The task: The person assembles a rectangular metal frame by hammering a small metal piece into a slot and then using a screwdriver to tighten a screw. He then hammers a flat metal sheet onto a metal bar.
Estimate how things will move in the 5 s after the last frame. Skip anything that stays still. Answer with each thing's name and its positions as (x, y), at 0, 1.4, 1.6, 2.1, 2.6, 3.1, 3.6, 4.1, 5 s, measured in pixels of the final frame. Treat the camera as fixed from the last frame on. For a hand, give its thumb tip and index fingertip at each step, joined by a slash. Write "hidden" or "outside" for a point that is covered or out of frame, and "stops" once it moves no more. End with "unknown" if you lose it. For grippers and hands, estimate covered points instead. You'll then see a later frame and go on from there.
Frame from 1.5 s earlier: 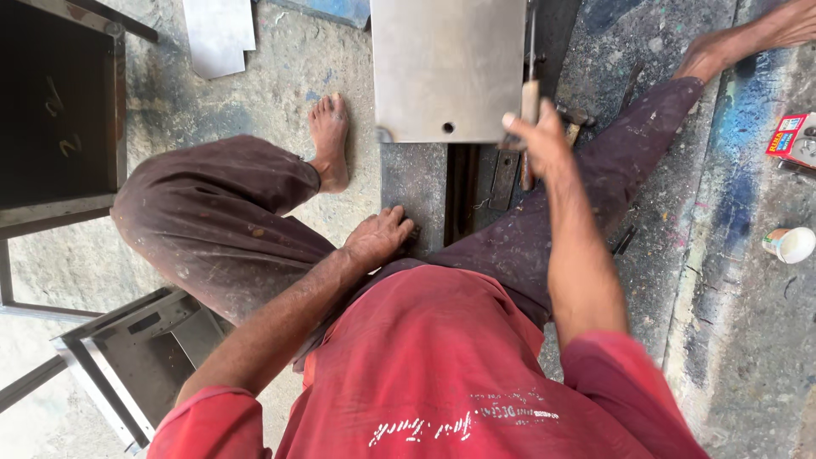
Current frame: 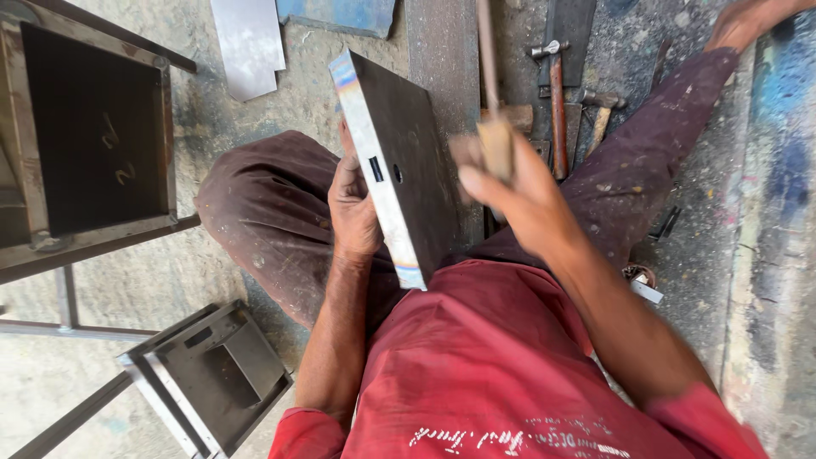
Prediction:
rectangular steel tray panel with slot: (398, 166) (391, 200) (392, 201) (420, 202) (461, 203) (467, 201) (405, 198) (380, 190) (368, 184)
file with wooden handle: (493, 115) (418, 61) (420, 62) (434, 60) (431, 58) (430, 53) (468, 41) (681, 224) (667, 230)
left hand: (393, 178)/(375, 143) (390, 216)/(381, 187) (393, 216)/(383, 187) (399, 219)/(410, 187) (422, 226)/(433, 193) (467, 247)/(434, 197) (428, 242)/(397, 207) (391, 228)/(367, 195) (381, 212)/(363, 181)
right hand: (469, 176)/(472, 133) (397, 110)/(380, 69) (402, 111)/(383, 71) (428, 110)/(411, 76) (449, 104)/(433, 72) (452, 104)/(437, 71) (436, 97)/(443, 62) (642, 230)/(657, 224) (648, 199)/(658, 191)

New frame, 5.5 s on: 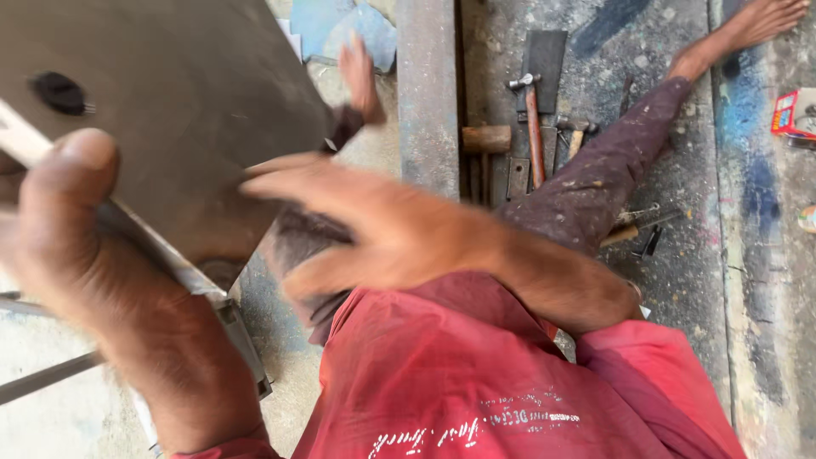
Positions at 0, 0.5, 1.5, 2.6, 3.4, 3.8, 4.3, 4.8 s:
rectangular steel tray panel with slot: (159, 128) (263, 115) (351, 151) (279, 220) (312, 226) stops
left hand: (109, 170)/(95, 116) (287, 143)/(233, 114) (255, 177)/(220, 182) (258, 268)/(260, 279) (293, 259)/(294, 269) (291, 260)/(290, 269) (292, 267)/(305, 281) (274, 211)/(276, 218)
right hand: (305, 287)/(273, 183) (307, 277)/(303, 190) (431, 200)/(411, 170) (569, 100)/(552, 96) (662, 140)/(649, 141) (659, 131)/(643, 132) (658, 149)/(646, 149) (621, 163)/(613, 160)

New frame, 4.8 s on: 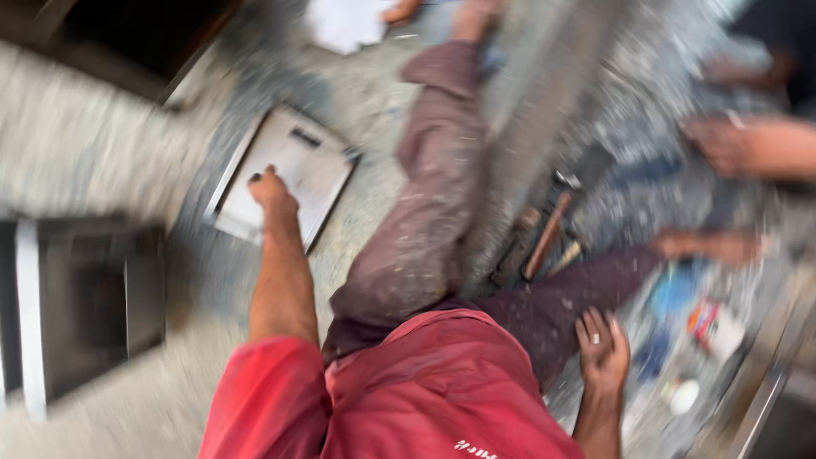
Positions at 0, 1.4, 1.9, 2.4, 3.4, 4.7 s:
ball-peen hammer with red-brown handle: (549, 229) (549, 229) (549, 229) (549, 229) (556, 245) (560, 148)
flat notched metal sheet: (347, 22) (347, 22) (347, 22) (347, 22) (503, 113) (493, 148)
left hand: (271, 151)/(265, 156) (487, 88)/(486, 71) (503, 131)/(507, 112) (547, 244)/(523, 245) (475, 117)/(471, 117) (472, 152)/(450, 146)
right hand: (618, 313)/(607, 300) (558, 278)/(559, 269) (523, 284)/(528, 282) (540, 259)/(540, 248) (541, 274)/(550, 263) (550, 188)/(560, 164)

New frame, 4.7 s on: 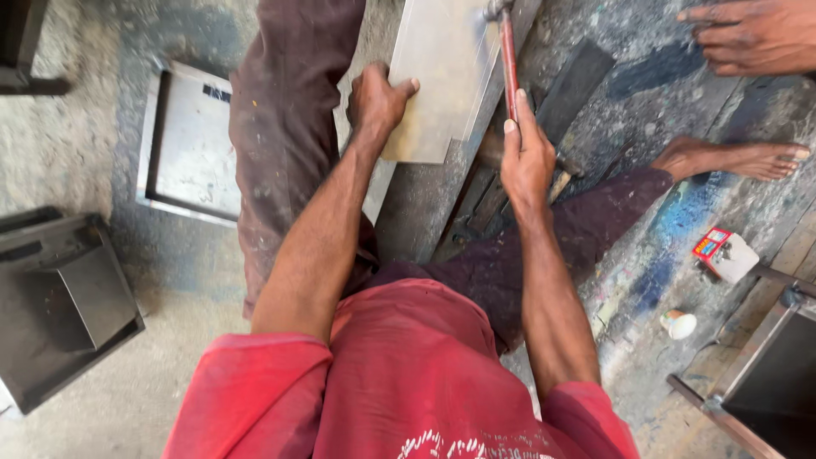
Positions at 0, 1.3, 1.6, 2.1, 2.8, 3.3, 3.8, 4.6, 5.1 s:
ball-peen hammer with red-brown handle: (510, 74) (478, 179) (474, 179) (466, 223) (461, 265) stops
flat notched metal sheet: (440, 77) (439, 89) (440, 88) (442, 66) (591, 296) (646, 389) (585, 380) (573, 343) (539, 192)
left hand: (417, 84)/(392, 78) (418, 76)/(398, 70) (416, 74)/(399, 68) (416, 69)/(396, 65) (453, 245)/(448, 248) (473, 277)/(466, 235) (495, 287)/(495, 288) (480, 258)/(487, 232) (359, 192)/(364, 160)
right hand: (510, 123)/(522, 89) (485, 222)/(491, 195) (481, 223)/(489, 197) (478, 260)/(481, 235) (593, 287)/(605, 270) (611, 352)/(628, 345) (485, 351)/(499, 347) (601, 321)/(606, 305) (561, 196)/(563, 187)

